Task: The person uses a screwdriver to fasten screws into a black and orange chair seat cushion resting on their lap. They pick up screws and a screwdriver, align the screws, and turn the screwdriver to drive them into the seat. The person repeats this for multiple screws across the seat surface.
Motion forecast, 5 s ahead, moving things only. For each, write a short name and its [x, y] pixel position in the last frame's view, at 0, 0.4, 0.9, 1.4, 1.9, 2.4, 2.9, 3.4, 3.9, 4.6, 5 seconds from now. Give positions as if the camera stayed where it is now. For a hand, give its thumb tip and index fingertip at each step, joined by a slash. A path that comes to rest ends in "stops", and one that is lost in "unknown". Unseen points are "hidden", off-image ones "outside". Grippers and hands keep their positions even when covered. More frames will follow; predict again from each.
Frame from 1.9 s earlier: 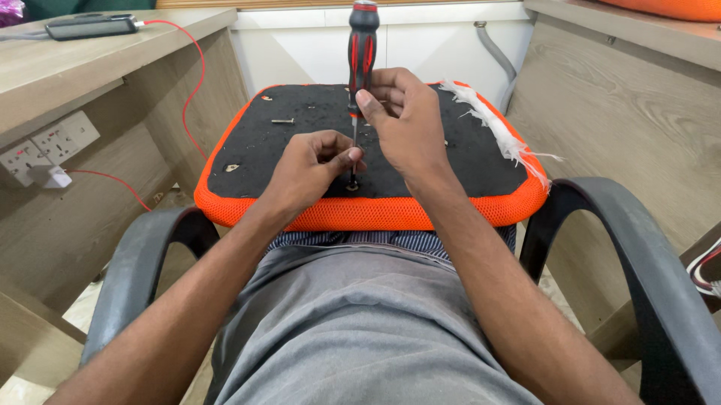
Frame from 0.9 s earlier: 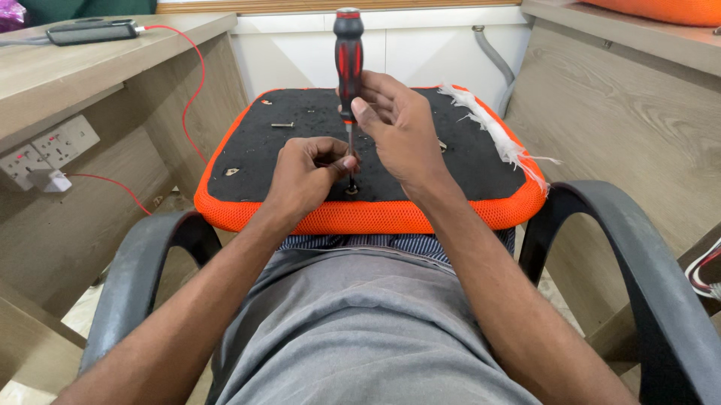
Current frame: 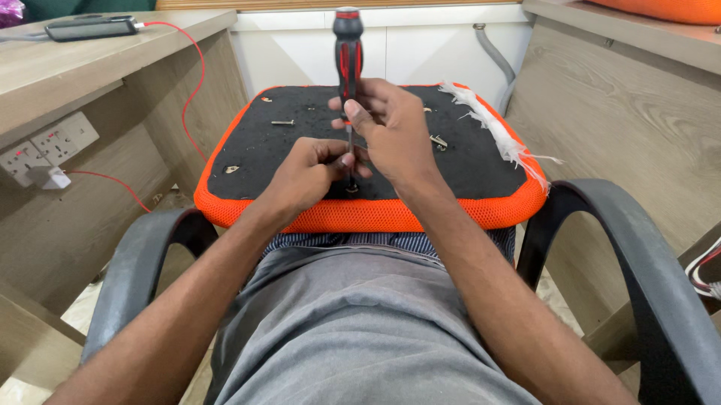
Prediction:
red and black screwdriver: [348, 82] [361, 82] [366, 85] [352, 84] [370, 88] [366, 89] [364, 87] [368, 88] [365, 87] [361, 83] [358, 84]
left hand: [354, 156]/[369, 161] [362, 161]/[359, 167] [362, 159]/[356, 158] [356, 158]/[360, 159] [359, 157]/[362, 160] [362, 165]/[355, 161] [359, 162]/[359, 164] stops
right hand: [347, 102]/[344, 87] [340, 100]/[345, 88] [344, 106]/[368, 99] [339, 108]/[343, 96] [352, 98]/[349, 82] [350, 109]/[339, 82] [353, 103]/[343, 87] [349, 101]/[343, 85] [354, 99]/[344, 81] [351, 107]/[342, 88] [348, 104]/[342, 88]

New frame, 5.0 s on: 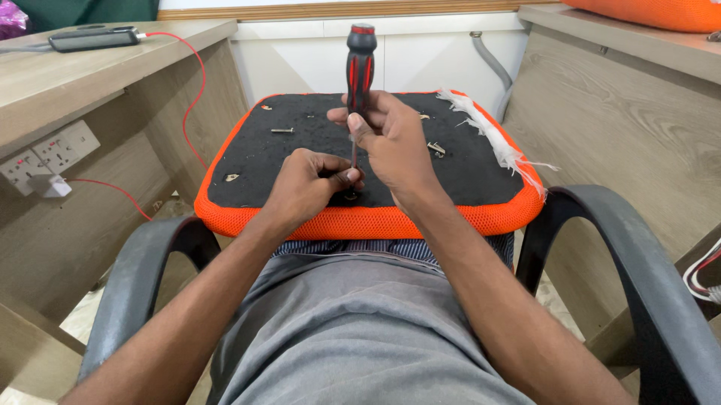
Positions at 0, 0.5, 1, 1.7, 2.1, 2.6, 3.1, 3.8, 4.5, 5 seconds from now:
red and black screwdriver: [358, 96] [376, 88] [439, 142] [414, 158] [461, 122] [497, 136] [509, 115] [492, 109] [479, 126] [474, 123]
black and orange seat cushion: [368, 156] [368, 156] [368, 156] [368, 156] [368, 156] [370, 159] [369, 157] [383, 156] [402, 149] [399, 144]
dark metal screw: [351, 190] [338, 178] [326, 166] [331, 170] [276, 149] [242, 157] [228, 158] [263, 173] [369, 193] hidden
left hand: [354, 173]/[360, 175] [360, 170]/[356, 162] [334, 176]/[327, 148] [317, 186]/[312, 175] [272, 158]/[266, 155] [238, 165]/[231, 163] [226, 167]/[220, 166] [254, 185]/[244, 186] [360, 199]/[356, 207] [256, 136]/[242, 140]
right hand: [348, 115]/[342, 99] [356, 104]/[362, 90] [423, 159]/[423, 134] [395, 189]/[430, 177] [466, 144]/[481, 156] [501, 160]/[517, 165] [495, 122]/[510, 136] [481, 112]/[494, 115] [471, 135]/[489, 126] [465, 134]/[482, 124]

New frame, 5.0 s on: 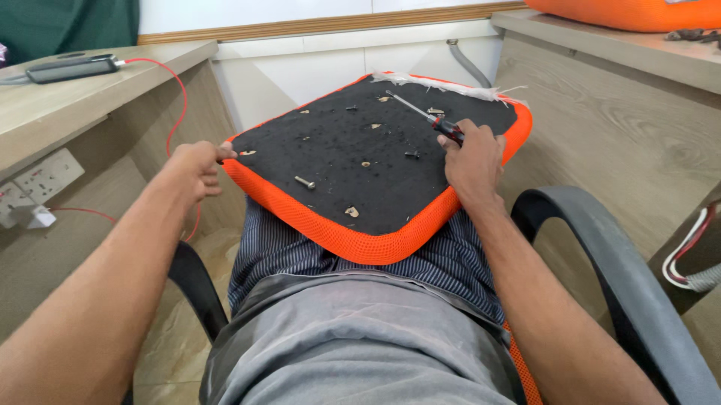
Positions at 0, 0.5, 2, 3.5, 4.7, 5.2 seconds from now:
red and black screwdriver: [447, 128] [459, 125] [335, 168] [336, 160] [449, 142] [444, 149]
black and orange seat cushion: [374, 153] [373, 158] [366, 176] stops
dark metal screw: hidden hidden [247, 157] [242, 155] [364, 215] [361, 214]
left hand: [234, 153]/[221, 157] [243, 155]/[249, 160] [238, 152]/[241, 155] [250, 150]/[244, 157] [357, 216]/[368, 206] [350, 214]/[355, 213]
right hand: [439, 139]/[456, 128] [447, 130]/[465, 123] [337, 186]/[333, 165] [340, 180]/[343, 154] [468, 106]/[469, 110] [462, 117]/[464, 120]

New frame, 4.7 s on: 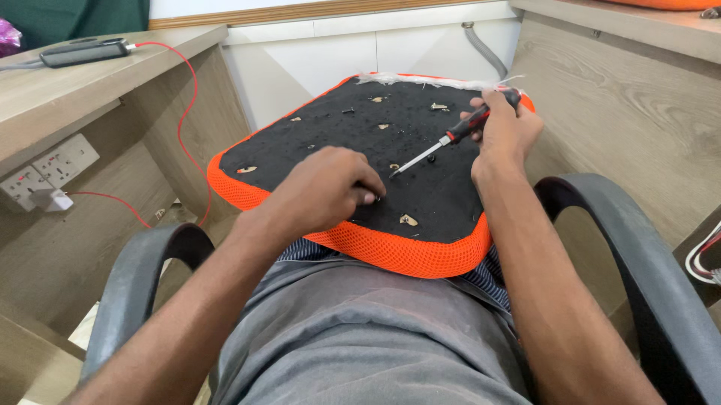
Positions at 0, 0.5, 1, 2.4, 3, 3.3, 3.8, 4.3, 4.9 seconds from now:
red and black screwdriver: [464, 127] [458, 135] [455, 134] [450, 134] [476, 76] [477, 63] [455, 68] [439, 75] [431, 73]
dark metal screw: [377, 199] [375, 199] [407, 197] [403, 203] [403, 200] [404, 198] [404, 197] [405, 206] [404, 207]
left hand: [371, 199]/[381, 191] [364, 198]/[369, 197] [402, 208]/[403, 197] [410, 212]/[408, 205] [413, 210]/[409, 198] [415, 216]/[406, 187] [417, 199]/[412, 189] [413, 182]/[410, 175] [409, 176]/[408, 176]
right hand: [485, 90]/[485, 95] [478, 102]/[480, 106] [473, 102]/[474, 106] [469, 101]/[470, 106] [502, 9]/[505, 8] outside outside outside [463, 38]/[399, 31]

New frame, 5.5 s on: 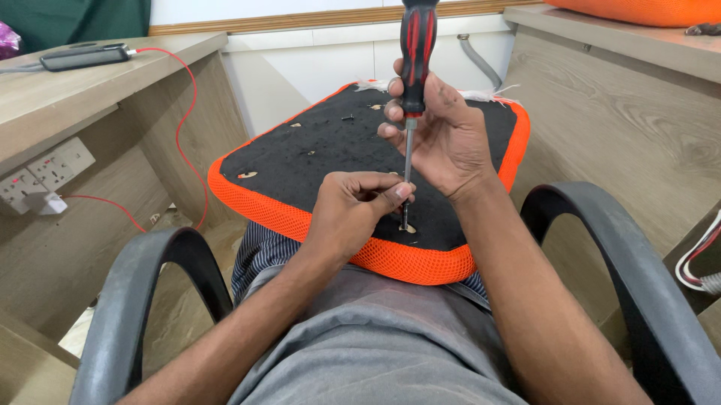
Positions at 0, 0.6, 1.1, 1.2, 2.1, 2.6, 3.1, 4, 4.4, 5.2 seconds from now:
red and black screwdriver: [415, 88] [402, 85] [387, 79] [373, 76] [358, 81] [352, 81] [358, 83] stops
dark metal screw: [404, 214] [376, 209] [358, 196] stops
left hand: [407, 188]/[412, 185] [376, 187]/[371, 190] [354, 175]/[354, 178] [351, 168]/[359, 170] [363, 156]/[361, 155] [360, 159]/[367, 155] [362, 163]/[365, 162] [358, 159]/[370, 162] [363, 160]/[362, 163] [362, 158]/[362, 161]
right hand: [436, 80]/[402, 67] [413, 87]/[403, 79] [389, 80]/[388, 72] [373, 82]/[373, 67] [337, 90]/[354, 78] [356, 85]/[347, 74] [358, 84]/[347, 74] [367, 80]/[343, 74] [349, 88]/[350, 77] [373, 79]/[348, 80]

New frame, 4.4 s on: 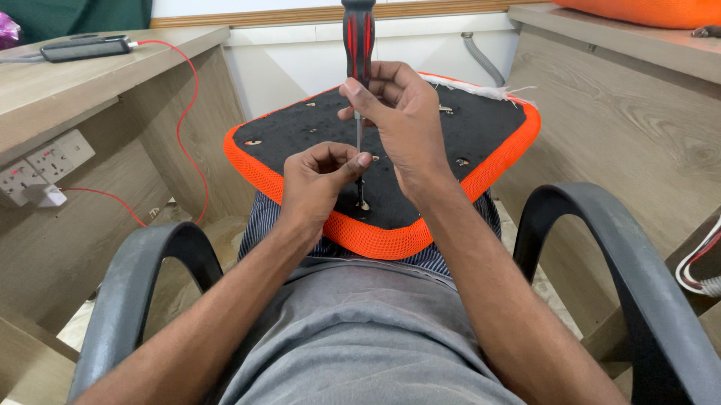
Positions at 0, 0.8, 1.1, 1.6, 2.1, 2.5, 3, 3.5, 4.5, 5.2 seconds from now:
right hand: [353, 83]/[354, 72] [377, 74]/[352, 75] [368, 78]/[354, 72] [365, 80]/[347, 69] [355, 86]/[352, 74] [352, 87]/[344, 85] [363, 79]/[339, 88] [358, 85]/[342, 82] [356, 88]/[357, 76] [348, 91]/[357, 76]

